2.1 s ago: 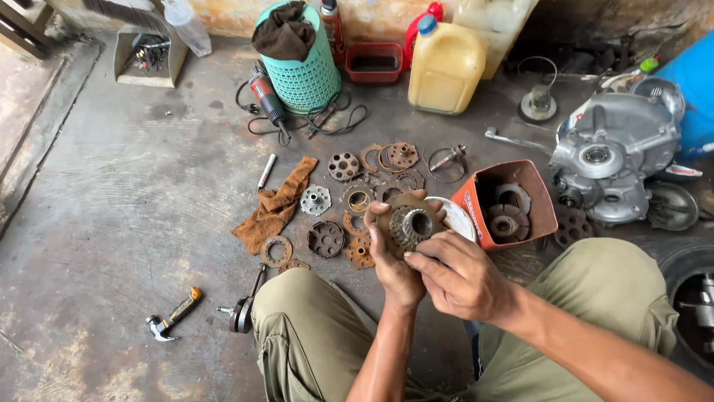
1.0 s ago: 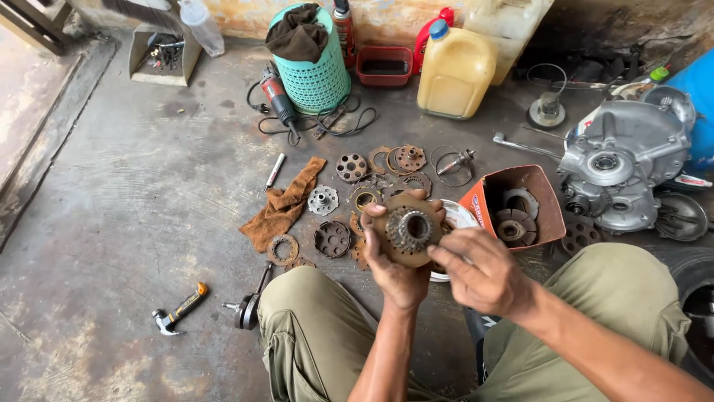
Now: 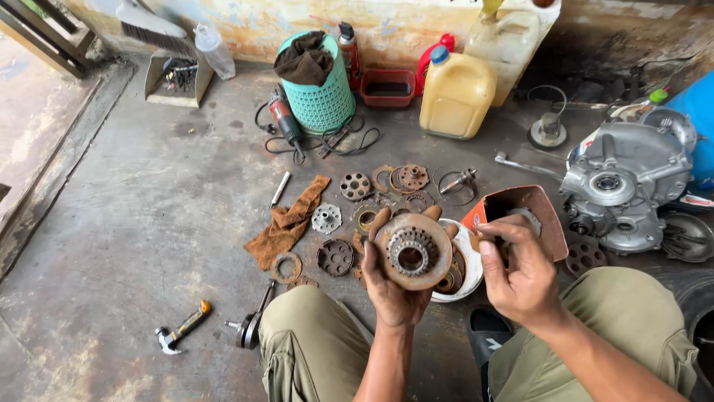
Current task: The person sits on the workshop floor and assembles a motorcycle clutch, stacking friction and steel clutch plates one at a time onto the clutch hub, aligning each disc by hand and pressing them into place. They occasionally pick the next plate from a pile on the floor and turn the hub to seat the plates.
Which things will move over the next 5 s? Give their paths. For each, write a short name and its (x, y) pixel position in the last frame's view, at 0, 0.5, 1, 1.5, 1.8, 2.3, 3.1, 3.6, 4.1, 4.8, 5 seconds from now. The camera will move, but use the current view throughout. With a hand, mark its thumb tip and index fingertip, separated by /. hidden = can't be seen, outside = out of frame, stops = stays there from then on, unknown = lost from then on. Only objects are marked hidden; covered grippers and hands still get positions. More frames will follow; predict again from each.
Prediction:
rusty clutch hub with gear: (413, 252) (418, 250) (432, 257) (448, 260) (453, 260) (456, 242) (446, 249) (441, 256) (438, 253) stops
small folded brown sandpaper: (480, 239) (466, 244) hidden hidden hidden hidden hidden (502, 241) (476, 257) hidden hidden
left hand: (361, 246)/(377, 212) (370, 243)/(388, 204) (381, 243)/(409, 216) (411, 243)/(436, 218) (430, 243)/(429, 241) (458, 261)/(441, 228) (478, 266)/(406, 220) (465, 275)/(429, 250) (456, 265)/(430, 250) (442, 258)/(427, 255) (442, 258)/(432, 258)
right hand: (484, 242)/(478, 230) (472, 257)/(464, 253) (459, 256)/(463, 263) (472, 237)/(474, 261) (474, 236)/(478, 261) (484, 224)/(478, 249) (473, 249)/(472, 253) (498, 248)/(514, 229) (479, 266)/(482, 265) (459, 268)/(456, 266) (454, 267)/(453, 266)

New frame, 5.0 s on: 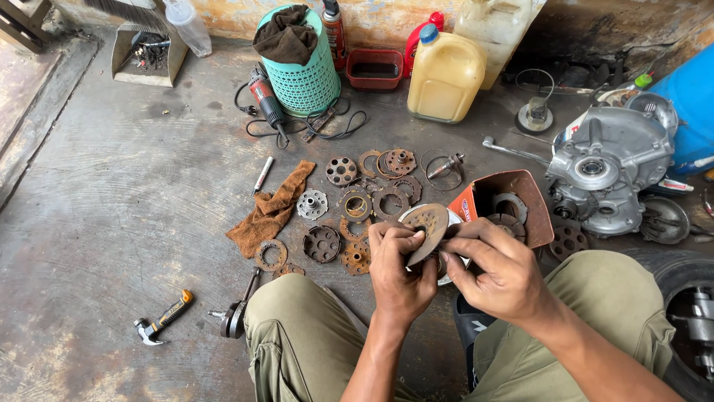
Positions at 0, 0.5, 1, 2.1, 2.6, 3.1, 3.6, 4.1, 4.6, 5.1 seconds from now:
left hand: (432, 242)/(423, 241) (442, 247)/(425, 247) (447, 254)/(413, 249) (447, 246)/(435, 225) (449, 248)/(434, 225) (450, 253)/(436, 233) (455, 256)/(431, 233) (456, 253)/(434, 222) (453, 256)/(441, 224) (455, 254)/(440, 224)
right hand: (446, 251)/(444, 249) (448, 254)/(446, 253) (462, 260)/(457, 258) (451, 250)/(447, 249) (451, 248)/(447, 248) (462, 258)/(456, 257) (468, 254)/(466, 247) (463, 252)/(460, 246) (457, 248)/(453, 251) (459, 250)/(454, 250)

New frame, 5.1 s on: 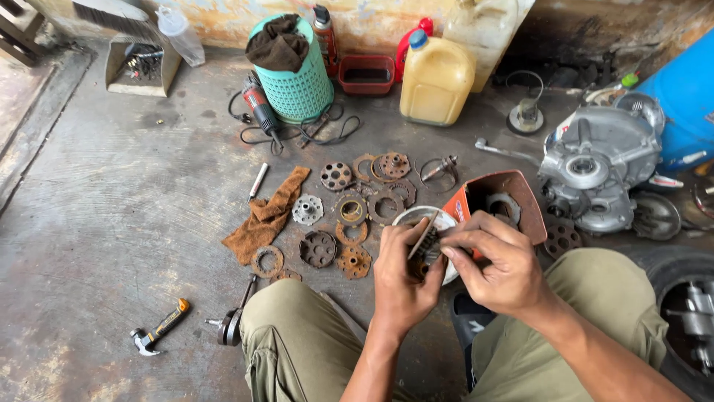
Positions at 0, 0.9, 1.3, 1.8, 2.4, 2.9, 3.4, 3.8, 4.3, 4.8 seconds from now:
small folded brown sandpaper: hidden (452, 230) (455, 227) (454, 225) (452, 232) (442, 236) (444, 233) (447, 231) (449, 227) (473, 211)
left hand: (445, 252)/(429, 223) (443, 249)/(420, 217) (439, 245)/(416, 210) (440, 255)/(420, 211) (438, 253)/(423, 212) (441, 257)/(429, 213) (449, 252)/(431, 219) (448, 249)/(428, 216) (448, 256)/(432, 220) (435, 259)/(429, 224)
right hand: (448, 247)/(443, 247) (459, 241)/(453, 220) (461, 244)/(457, 223) (459, 238)/(454, 227) (454, 244)/(453, 229) (445, 246)/(443, 233) (442, 242)/(441, 242) (442, 240)/(438, 238) (454, 233)/(454, 225) (478, 223)/(482, 206)

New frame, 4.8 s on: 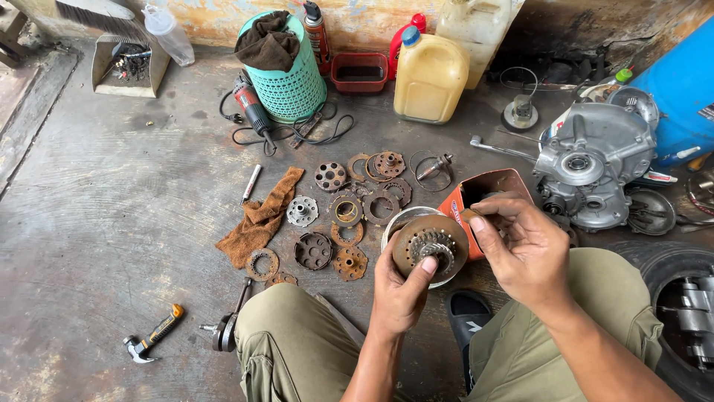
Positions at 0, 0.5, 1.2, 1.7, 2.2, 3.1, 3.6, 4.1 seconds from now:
rusty clutch hub with gear: (431, 249) (431, 253) (429, 259) stops
small folded brown sandpaper: (470, 216) (456, 226) hidden hidden hidden hidden hidden hidden
left hand: (432, 264)/(426, 229) (436, 269)/(432, 235) (434, 272)/(432, 238) (441, 277)/(438, 243) stops
right hand: (476, 228)/(479, 211) (457, 245)/(456, 234) (461, 257)/(446, 247) (480, 248)/(457, 236) (474, 248)/(454, 241) (470, 251)/(448, 243) (472, 236)/(453, 231) (478, 240)/(459, 235)

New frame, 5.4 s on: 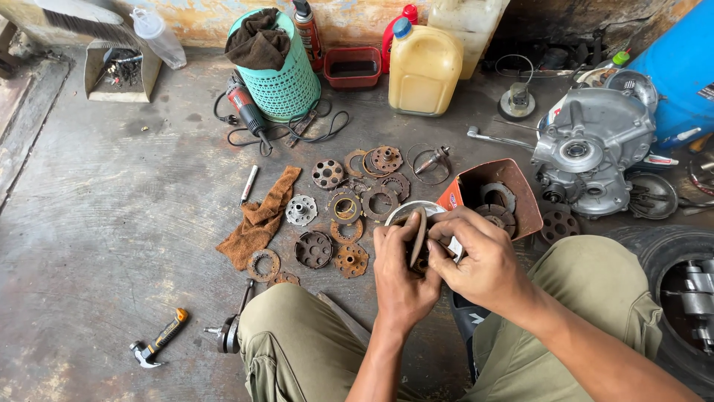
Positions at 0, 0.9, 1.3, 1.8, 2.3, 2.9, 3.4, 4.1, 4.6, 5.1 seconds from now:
rusty clutch hub with gear: (419, 240) (416, 240) (416, 239) (413, 237) (412, 233) (429, 243) (430, 233) (401, 243) (395, 244) (392, 244)
small folded brown sandpaper: hidden hidden hidden (466, 201) hidden hidden hidden (446, 212) (422, 238) hidden
left hand: (435, 242)/(423, 217) (441, 245)/(423, 227) (440, 246)/(423, 220) (368, 227)/(405, 211) (378, 221)/(400, 211) (396, 225)/(409, 238) (463, 254)/(405, 196) (374, 229)/(411, 219) (369, 231)/(400, 223) (370, 229)/(395, 225)
right hand: (427, 240)/(429, 236) (433, 240)/(432, 235) (430, 239)/(426, 235) (473, 202)/(476, 180) (441, 228)/(437, 241) (450, 220)/(450, 233) (453, 213)/(450, 229) (449, 218)/(447, 207) (433, 244)/(425, 243) (430, 262)/(417, 266)

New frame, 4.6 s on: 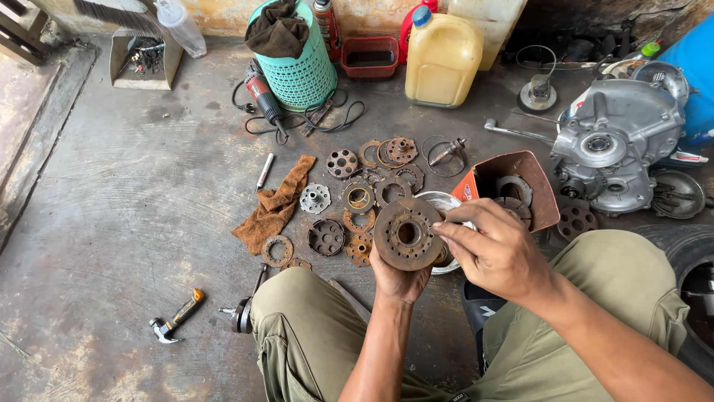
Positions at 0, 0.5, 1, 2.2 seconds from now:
rusty clutch hub with gear: (408, 233) (405, 233) (401, 233) (314, 267)
left hand: (383, 219)/(414, 213) (384, 218)/(409, 214) (383, 216)/(405, 217) (296, 255)/(312, 261)
right hand: (447, 234)/(439, 231) (443, 252)/(430, 255) (450, 251)/(429, 243) (356, 274)/(340, 279)

